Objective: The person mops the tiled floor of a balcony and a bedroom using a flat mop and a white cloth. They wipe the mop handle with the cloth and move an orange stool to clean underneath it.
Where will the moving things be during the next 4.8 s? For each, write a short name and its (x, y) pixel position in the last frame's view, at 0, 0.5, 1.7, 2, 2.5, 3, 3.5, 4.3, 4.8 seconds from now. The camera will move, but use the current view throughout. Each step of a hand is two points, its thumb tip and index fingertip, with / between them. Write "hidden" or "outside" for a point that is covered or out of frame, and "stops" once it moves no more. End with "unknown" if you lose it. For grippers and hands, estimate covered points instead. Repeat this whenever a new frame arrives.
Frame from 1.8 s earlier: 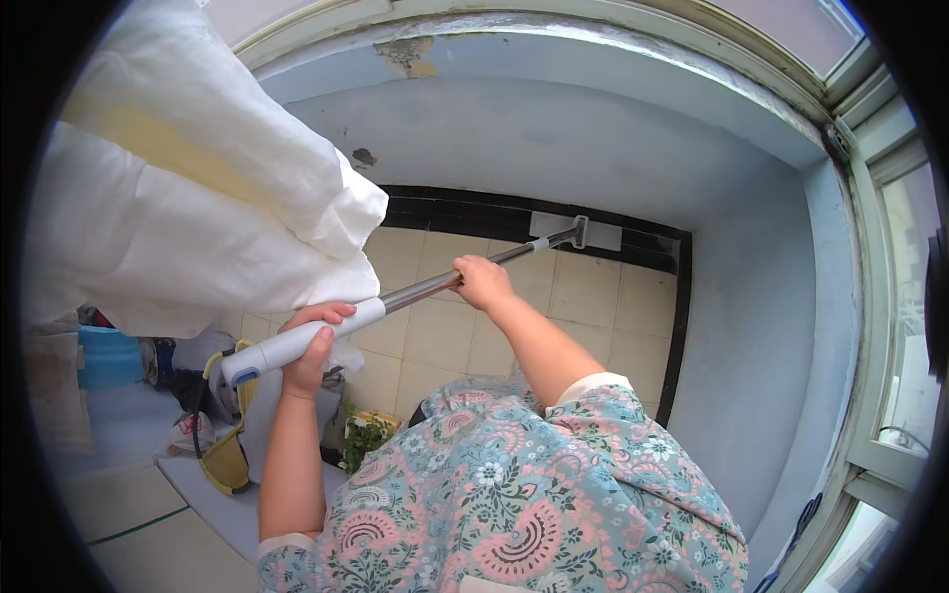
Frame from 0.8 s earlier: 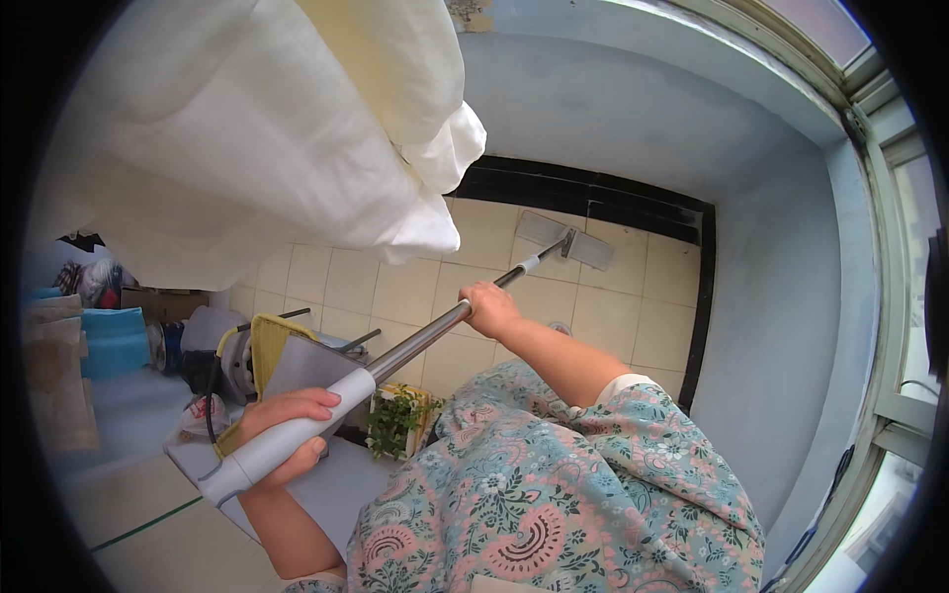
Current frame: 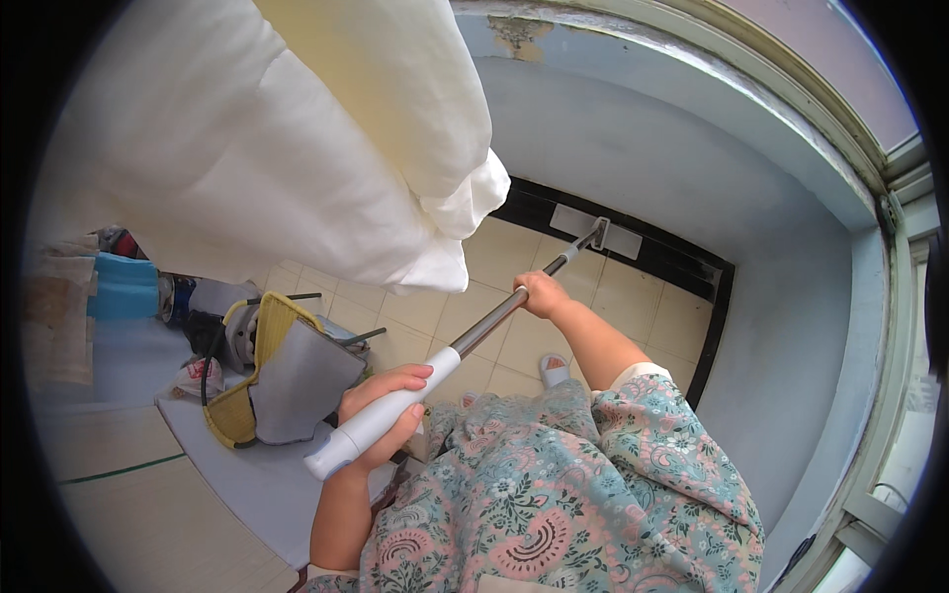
flat mop with metal pole: (510, 304) (390, 380) (281, 331) (257, 357) (289, 279) (240, 359) (238, 328) (235, 336) (242, 343)
small white cloth: hidden hidden hidden hidden hidden (177, 445) hidden hidden (177, 408)
left hand: (424, 413)/(424, 392) (317, 537)/(306, 516) (218, 425)/(215, 407) (201, 463)/(192, 446) (237, 355)/(231, 338) (179, 453)/(179, 455) (200, 385)/(193, 386) (195, 390)/(190, 397) (169, 408)/(177, 415)
right hand: (517, 301)/(519, 293) (413, 372)/(413, 363) (327, 326)/(333, 316) (307, 355)/(311, 344) (336, 274)/(339, 266) (291, 357)/(288, 356) (282, 328)/(277, 330) (282, 336)/(276, 339) (291, 357)/(291, 350)

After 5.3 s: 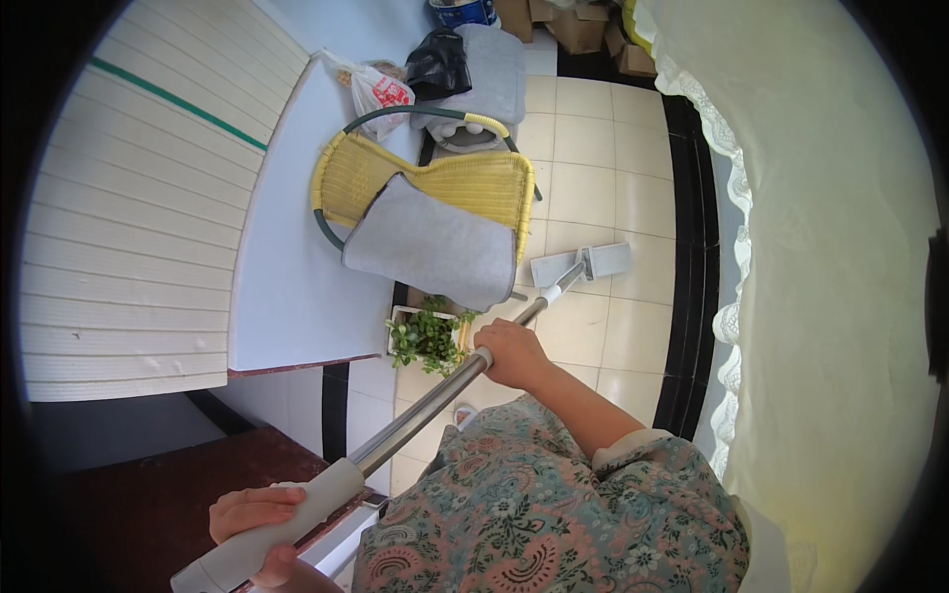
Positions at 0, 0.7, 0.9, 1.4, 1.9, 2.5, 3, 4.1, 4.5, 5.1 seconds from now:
flat mop with metal pole: (474, 365) (471, 347) (483, 388) (559, 281) (569, 299) (374, 470) (527, 403) (359, 495) (467, 499) (577, 591)
small white cloth: (288, 488) (348, 490) (341, 515) (418, 418) (413, 399) (224, 498) hidden (221, 483) (302, 532) outside
left hand: (296, 548)/(283, 511) (321, 474)/(320, 447) (311, 502)/(314, 476) (399, 424)/(384, 386) (411, 358)/(418, 333) (210, 494)/(218, 475) (365, 503)/(370, 486) (191, 470)/(200, 453) (284, 525)/(293, 505) outside
right hand: (480, 360)/(484, 353) (470, 354)/(481, 344) (483, 396)/(496, 387) (554, 290)/(561, 282) (566, 289)/(571, 287) (412, 440)/(423, 438) (541, 370)/(549, 363) (390, 457)/(401, 458) (479, 451)/(489, 449) (577, 530)/(581, 532)

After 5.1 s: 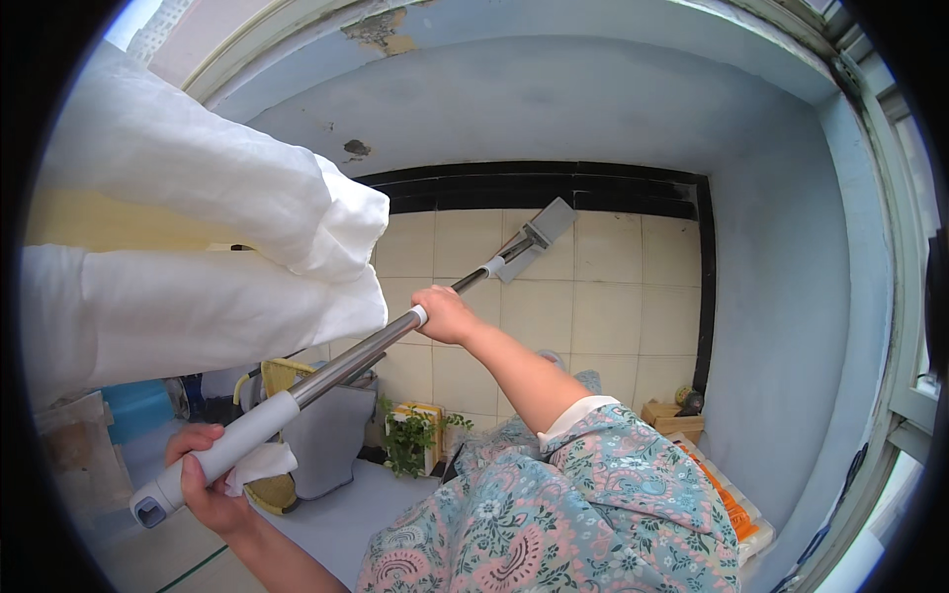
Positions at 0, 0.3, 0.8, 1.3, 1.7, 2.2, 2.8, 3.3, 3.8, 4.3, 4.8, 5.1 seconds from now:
flat mop with metal pole: (409, 322) (470, 314) (500, 488) (441, 452) (535, 345) (709, 291) (707, 444) (626, 546) (621, 567) (669, 536) (672, 543) (704, 487)
small white cloth: (262, 464) (294, 453) outside outside (426, 532) (739, 433) outside outside outside outside outside outside
left hand: (188, 461)/(201, 442) (221, 444)/(235, 417) outside outside/(300, 591) (350, 532)/(348, 521) (754, 436)/(731, 410) outside outside outside outside outside outside
right hand: (413, 322)/(420, 314) (464, 298)/(471, 296) (499, 421)/(513, 419) (441, 406)/(446, 398) (511, 330)/(508, 327) (636, 267)/(645, 265) (660, 374)/(667, 375) (601, 459)/(611, 464) (581, 485)/(592, 481) (637, 462)/(644, 466) (633, 462)/(640, 466) (674, 417)/(680, 421)

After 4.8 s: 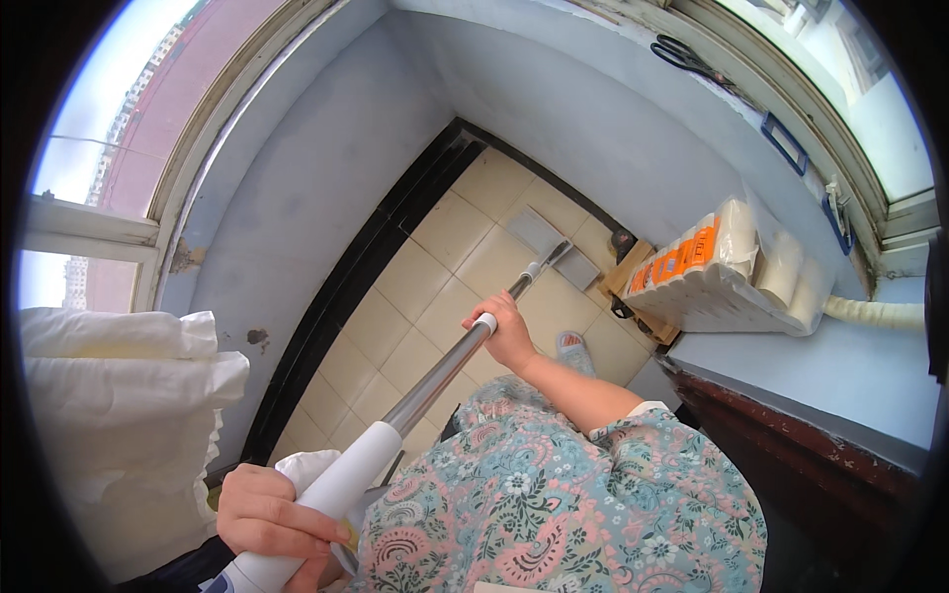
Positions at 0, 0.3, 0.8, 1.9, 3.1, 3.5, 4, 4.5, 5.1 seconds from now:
flat mop with metal pole: (477, 334) (508, 271) (466, 354) (370, 458) (456, 342) (479, 409) (494, 414) (479, 436) (483, 432)
small white cloth: (307, 467) (300, 471) (290, 477) hidden hidden hidden (471, 420) (483, 420) (479, 398)
left hand: (331, 549)/(320, 546) (411, 424)/(407, 401) (343, 557)/(311, 538) (314, 555)/(309, 545) (453, 382)/(446, 367) (474, 472)/(461, 454) (401, 424)/(399, 418) (461, 409)/(452, 396) (490, 438)/(461, 431)
right hand: (467, 322)/(477, 319) (499, 265)/(511, 262) (467, 348)/(467, 341) (409, 426)/(408, 415) (467, 323)/(452, 315) (465, 363)/(466, 364) (462, 374)/(466, 389) (467, 423)/(455, 423) (491, 393)/(479, 399)

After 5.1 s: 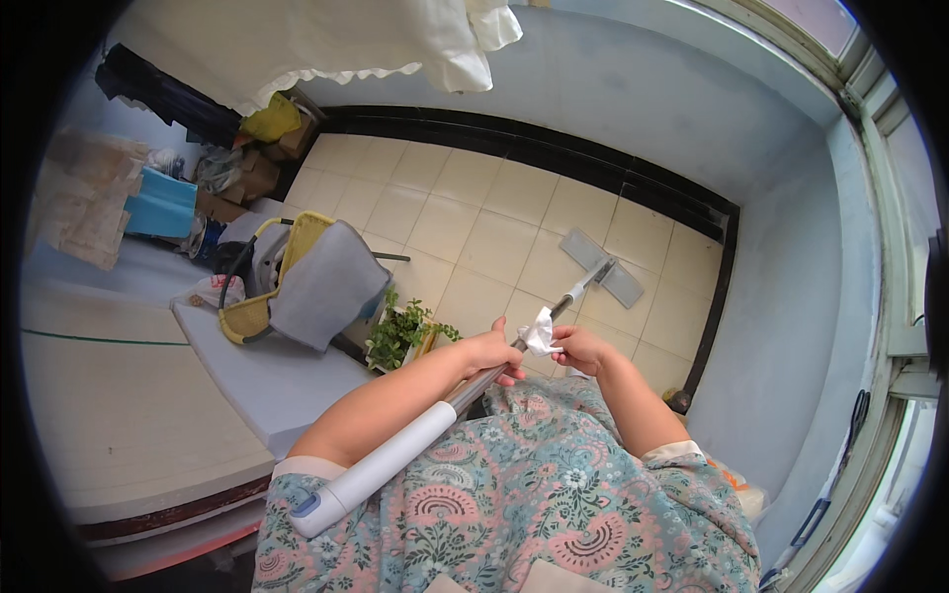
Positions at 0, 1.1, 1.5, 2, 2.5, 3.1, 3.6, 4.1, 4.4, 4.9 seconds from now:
flat mop with metal pole: (513, 351) (534, 278) (511, 303) (482, 361) (415, 440) (441, 328) (455, 450) (403, 382) (420, 339) (355, 345)
small white cloth: (540, 334) (544, 247) (527, 267) (501, 321) (446, 394) (448, 300) (471, 400) (421, 347) (412, 316) (388, 314)
left hand: (516, 364)/(499, 328) (503, 323)/(514, 286) (481, 357)/(483, 309) (442, 426)/(444, 386) (364, 515)/(352, 491) (413, 407)/(407, 372) (415, 554)/(404, 523) (359, 475)/(348, 447) (244, 475)/(213, 478) (294, 386)/(286, 377)
right hand: (551, 344)/(538, 333) (538, 249)/(538, 251) (518, 273)/(522, 273) (491, 332)/(514, 317) (435, 407)/(469, 388) (453, 311)/(464, 285) (471, 409)/(483, 382) (419, 358)/(428, 341) (408, 324)/(412, 324) (385, 317)/(389, 318)

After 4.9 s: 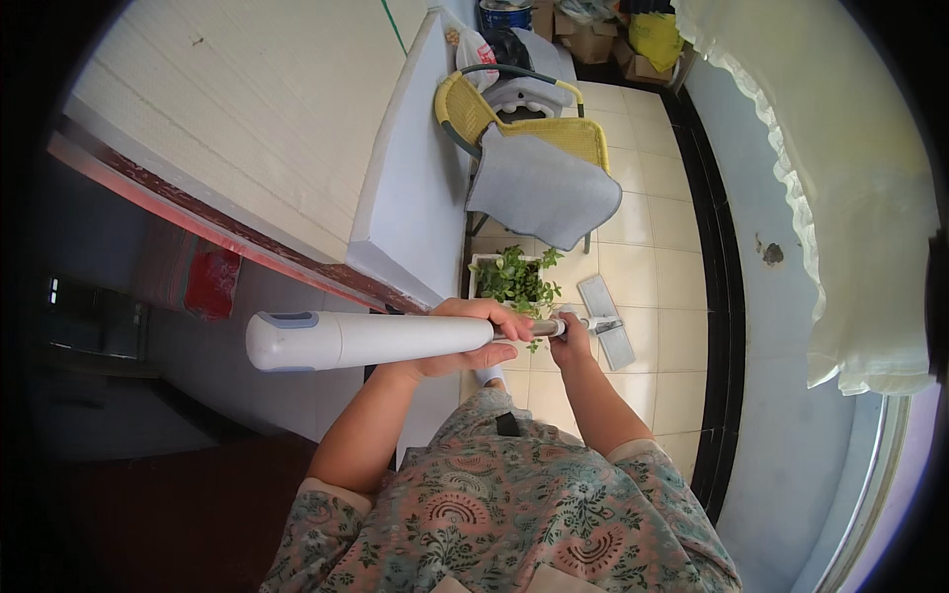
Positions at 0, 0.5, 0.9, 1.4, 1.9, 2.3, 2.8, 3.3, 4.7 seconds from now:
flat mop with metal pole: (546, 328) (507, 238) (492, 203) (477, 175) (452, 171) (461, 172) (533, 204) (553, 195) (576, 310)
small white cloth: (565, 310) (530, 240) (497, 215) (481, 200) (466, 210) (483, 207) (552, 237) (563, 216) (592, 297)
left hand: (511, 346)/(514, 325) (441, 211)/(434, 215) (458, 160)/(448, 161) (450, 107)/(433, 114) (371, 67)/(363, 82) (365, 76)/(361, 88) (436, 114)/(435, 124) (468, 120)/(457, 125) (491, 301)/(510, 290)
right hand: (562, 310)/(559, 309) (526, 244)/(527, 250) (492, 217)/(492, 222) (476, 203)/(476, 207) (465, 208)/(466, 209) (475, 204)/(478, 205) (548, 233)/(549, 237) (557, 219)/(557, 223) (582, 294)/(582, 297)

